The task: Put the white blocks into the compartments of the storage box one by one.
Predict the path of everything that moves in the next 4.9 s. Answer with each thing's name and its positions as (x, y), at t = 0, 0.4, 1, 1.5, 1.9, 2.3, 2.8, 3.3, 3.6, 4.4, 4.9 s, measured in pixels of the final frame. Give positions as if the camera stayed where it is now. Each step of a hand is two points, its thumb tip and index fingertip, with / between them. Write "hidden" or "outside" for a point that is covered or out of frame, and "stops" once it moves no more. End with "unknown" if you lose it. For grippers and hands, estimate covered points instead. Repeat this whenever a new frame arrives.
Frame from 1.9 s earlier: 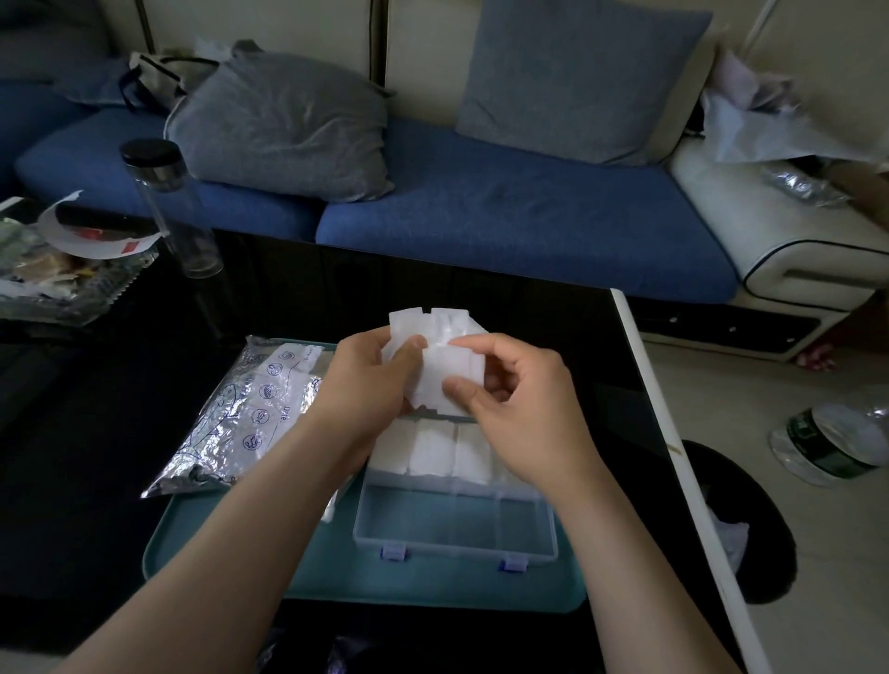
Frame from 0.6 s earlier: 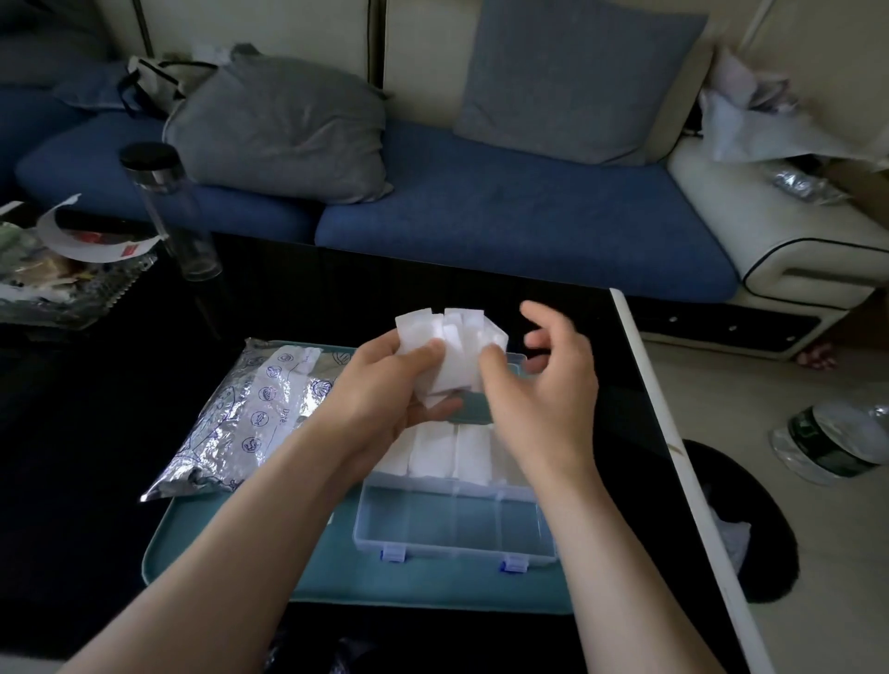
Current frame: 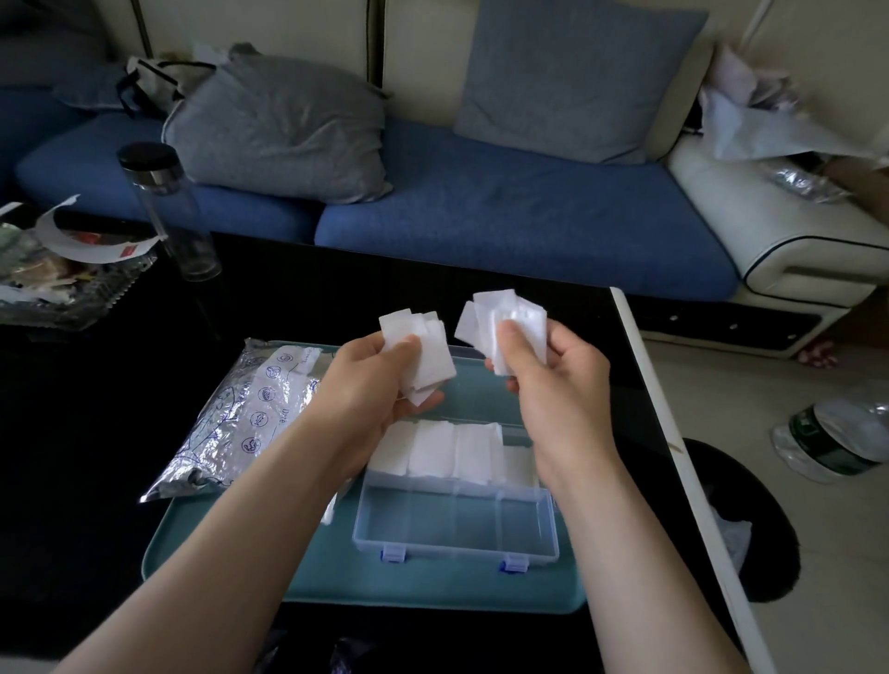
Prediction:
stack of white pads: (421, 354) (457, 347) (431, 349) (439, 358) (436, 351) (452, 355) (437, 348) (433, 348) (440, 365) (444, 362) (464, 383)
left hand: (414, 343)/(424, 347) (424, 353)/(456, 348) (402, 324)/(432, 348) (418, 322)/(448, 357) (416, 339)/(433, 354) (444, 356)/(475, 349) (431, 351)/(447, 341) (428, 343)/(438, 345) (429, 353)/(442, 358) (416, 348)/(447, 365) (460, 352)/(477, 379)
right hand: (508, 323)/(500, 322) (480, 338)/(486, 331) (464, 353)/(482, 338) (462, 355)/(461, 355) (500, 332)/(485, 334) (461, 347)/(476, 320) (481, 349)/(474, 340) (500, 351)/(491, 342) (485, 339)/(472, 328) (456, 375)/(473, 345) (464, 375)/(473, 335)

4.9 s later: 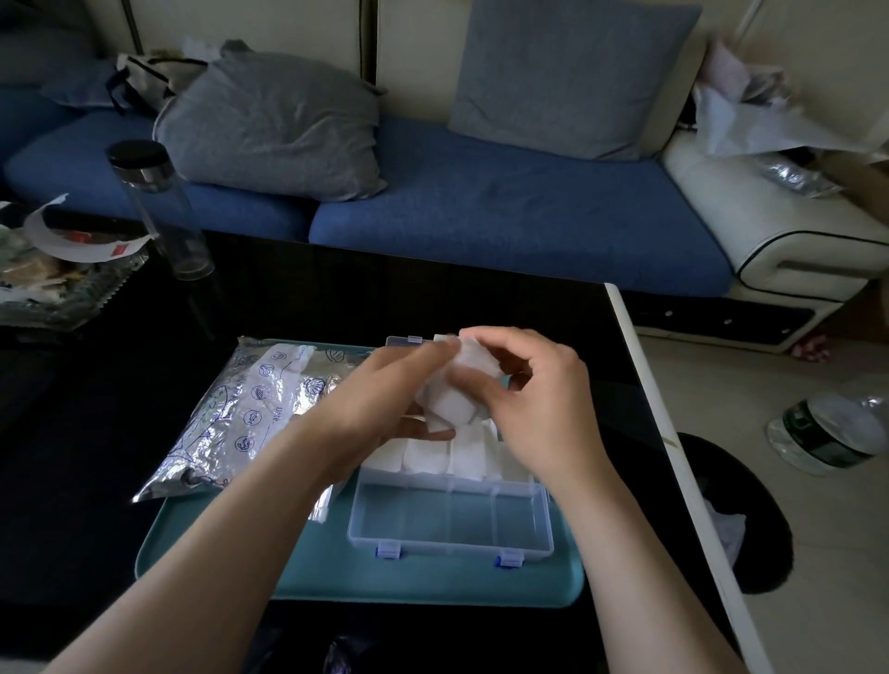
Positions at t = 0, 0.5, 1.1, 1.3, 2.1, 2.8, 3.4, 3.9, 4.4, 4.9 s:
stack of white pads: (457, 379) (450, 365) (450, 411) (447, 417) (416, 382) (422, 385) (409, 406) (415, 425) (402, 410) (406, 405)
left hand: (453, 349)/(470, 375) (423, 333)/(461, 363) (435, 388)/(462, 417) (454, 431)/(469, 436) (405, 390)/(424, 382) (405, 374)/(429, 401) (413, 363)/(446, 407) (428, 347)/(484, 392) (405, 332)/(456, 394) (407, 343)/(450, 390)
right hand: (457, 371)/(466, 331) (424, 381)/(466, 294) (405, 443)/(454, 342) (403, 467)/(450, 346) (455, 377)/(445, 355) (459, 376)/(437, 370) (500, 356)/(479, 342) (430, 389)/(430, 358) (380, 460)/(407, 395) (426, 386)/(427, 396)

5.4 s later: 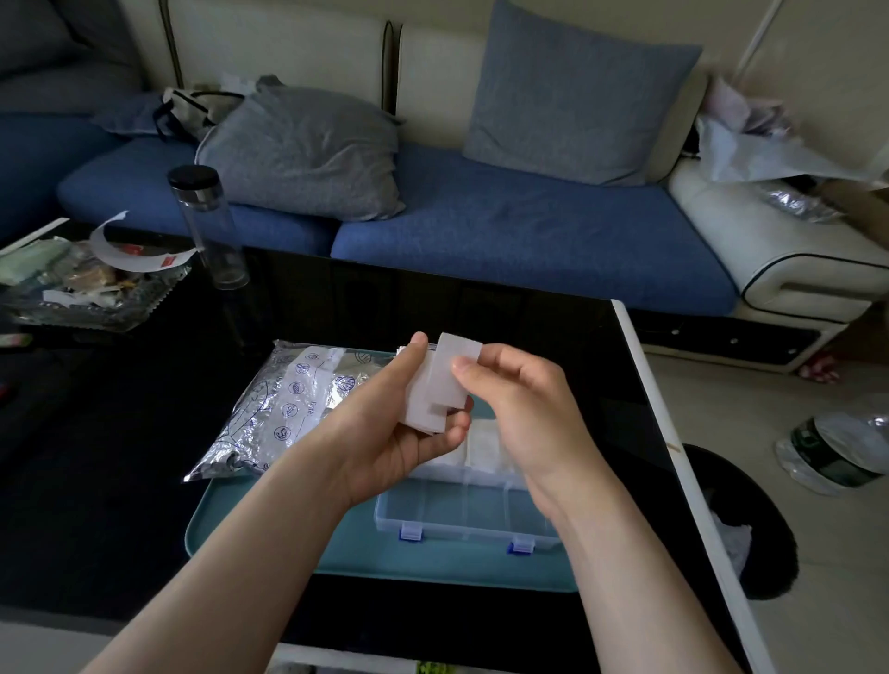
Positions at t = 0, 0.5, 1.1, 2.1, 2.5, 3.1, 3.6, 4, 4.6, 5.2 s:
stack of white pads: (436, 385) (429, 392) (429, 372) (440, 382) (441, 391) (436, 381) (442, 395) (443, 381) (515, 392) (514, 447)
left hand: (433, 333)/(469, 372) (424, 335)/(474, 374) (418, 337)/(460, 373) (434, 340)/(476, 371) (442, 334)/(480, 367) (484, 411)/(482, 409) (495, 410)/(501, 413) (463, 395)/(443, 400) (500, 429)/(499, 408) (487, 463)/(493, 425)
right hand: (463, 363)/(450, 368) (419, 407)/(423, 359) (470, 358)/(456, 354) (402, 432)/(464, 320) (406, 437)/(445, 314) (412, 440)/(441, 336) (438, 444)/(438, 363) (467, 379)/(466, 372) (521, 396)/(512, 372) (538, 436)/(533, 413)

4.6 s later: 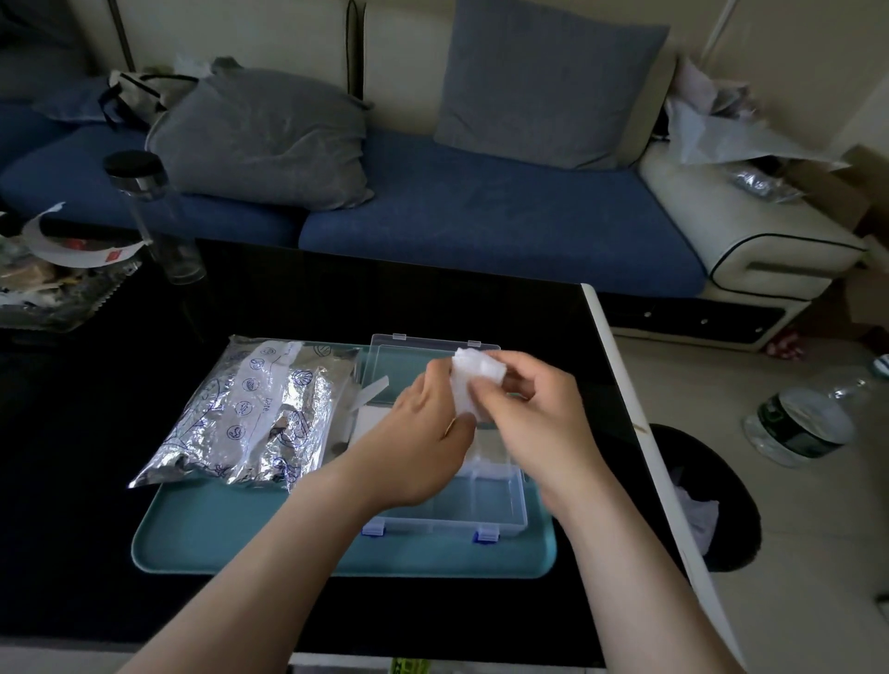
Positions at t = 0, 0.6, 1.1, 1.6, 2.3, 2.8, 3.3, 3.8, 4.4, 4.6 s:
stack of white pads: (475, 379) (478, 438) (476, 441) (464, 439) (497, 443) stops
silver foil bag: (253, 413) (253, 413) (253, 413) (253, 413) (253, 413) (253, 413) (216, 411) (213, 404) stops
thin white pad: (371, 392) (371, 392) (371, 392) (371, 392) (384, 373) (394, 359) (401, 375) (409, 379) (388, 387) (388, 393)
left hand: (461, 418)/(460, 397) (452, 453)/(457, 414) (456, 447)/(462, 414) (432, 423)/(448, 420) (373, 414)/(374, 403) (382, 372)/(395, 361) (318, 367)/(332, 355) (346, 428)/(338, 416) (374, 391)/(368, 392) (361, 393)/(373, 398)
right hand: (480, 384)/(471, 360) (502, 423)/(497, 400) (498, 426)/(502, 413) (498, 441)/(493, 439) (424, 428)/(395, 426) (428, 390)/(412, 375) (423, 379)/(415, 366) (427, 384)/(414, 381) (401, 399)/(400, 394) (404, 393)/(406, 380)

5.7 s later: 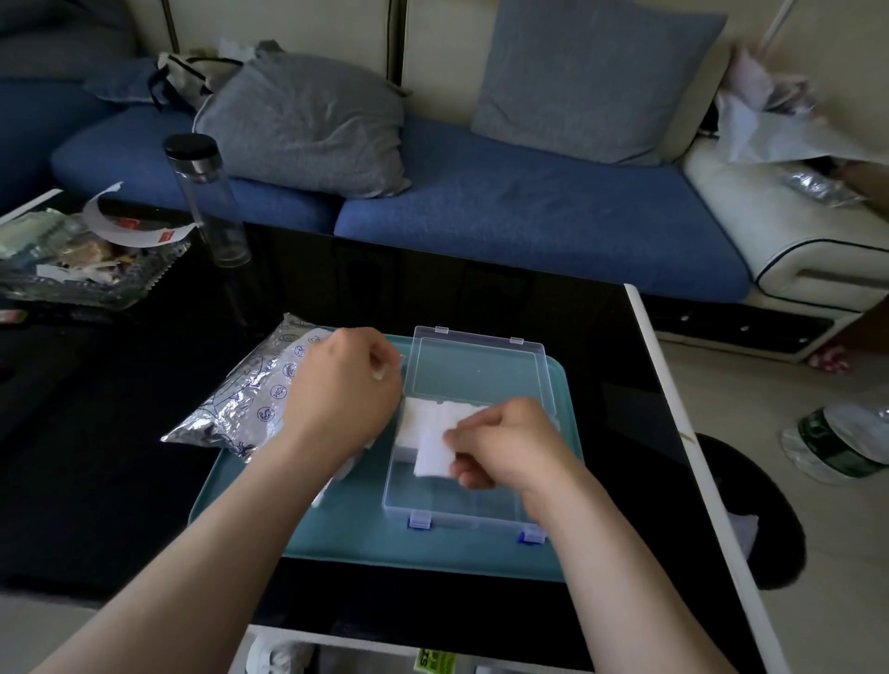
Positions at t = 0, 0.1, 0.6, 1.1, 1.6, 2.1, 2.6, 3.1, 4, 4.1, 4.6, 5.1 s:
silver foil bag: (267, 393) (266, 395) (269, 394) (272, 403) (296, 406) (288, 391) (275, 380) (276, 389) (305, 380) stops
thin white pad: (438, 447) (438, 470) (422, 488) (407, 490) stops
loose bunch of white pads: hidden hidden hidden (362, 402) (363, 396) (351, 385) (371, 359) (393, 344) (475, 337) (482, 334) (446, 333) (457, 357)
left hand: (387, 367)/(395, 365) (382, 394)/(373, 359) (359, 412)/(349, 368) (297, 395)/(313, 366) (299, 378)/(308, 356) (300, 346)/(308, 332) (368, 401)/(345, 344) (315, 350)/(334, 328) (401, 336)/(428, 320) (428, 302)/(445, 310) (455, 322)/(470, 319) (434, 304)/(501, 345)
right hand: (451, 442)/(457, 439) (453, 468)/(458, 460) (439, 479)/(447, 488) (430, 426)/(415, 432) (344, 403)/(386, 374) (359, 371)/(361, 367) (360, 368)/(379, 340) (413, 358)/(420, 326) (477, 357)/(483, 336) (482, 351)/(485, 333) (489, 344)/(513, 316) (439, 356)/(447, 343)

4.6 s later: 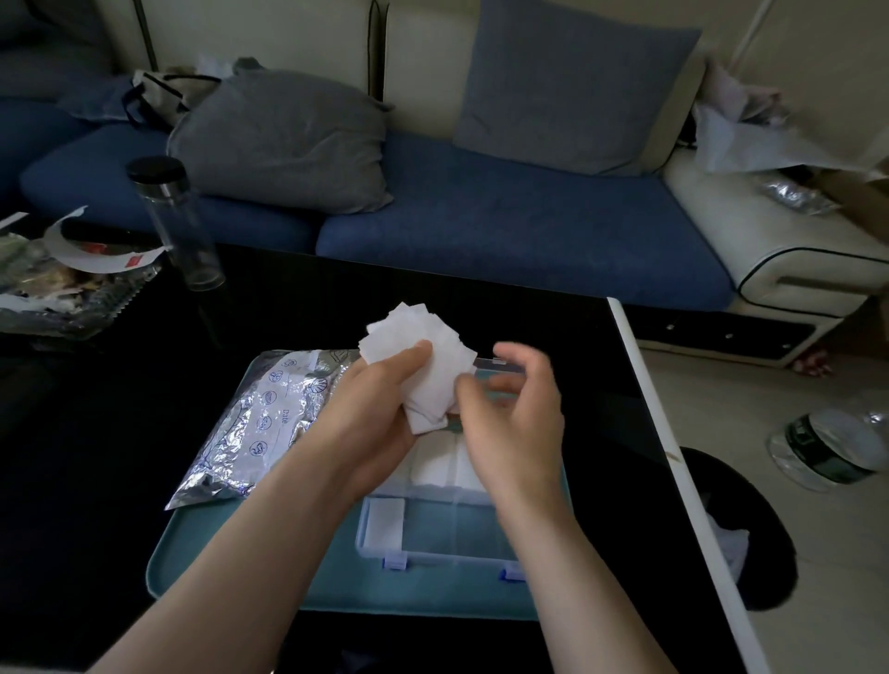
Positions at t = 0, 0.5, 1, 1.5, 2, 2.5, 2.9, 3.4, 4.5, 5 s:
loose bunch of white pads: (420, 363) (429, 390) (441, 398) (433, 404) (437, 394) (432, 391) (437, 379) (418, 364) (436, 368) (431, 370)
left hand: (428, 352)/(445, 347) (405, 334)/(477, 375) (450, 402)/(480, 385) (434, 419)/(475, 389) (431, 410)/(454, 384) (423, 415)/(457, 375) (412, 374)/(442, 365) (401, 355)/(424, 338) (405, 347)/(438, 348) (399, 345)/(464, 373)
right hand: (463, 374)/(488, 344) (411, 389)/(419, 375) (465, 354)/(477, 341) (451, 382)/(456, 362) (485, 359)/(488, 341) (447, 385)/(459, 351) (491, 354)/(489, 335) (485, 363)/(490, 350) (488, 350)/(508, 315) (423, 398)/(435, 359)

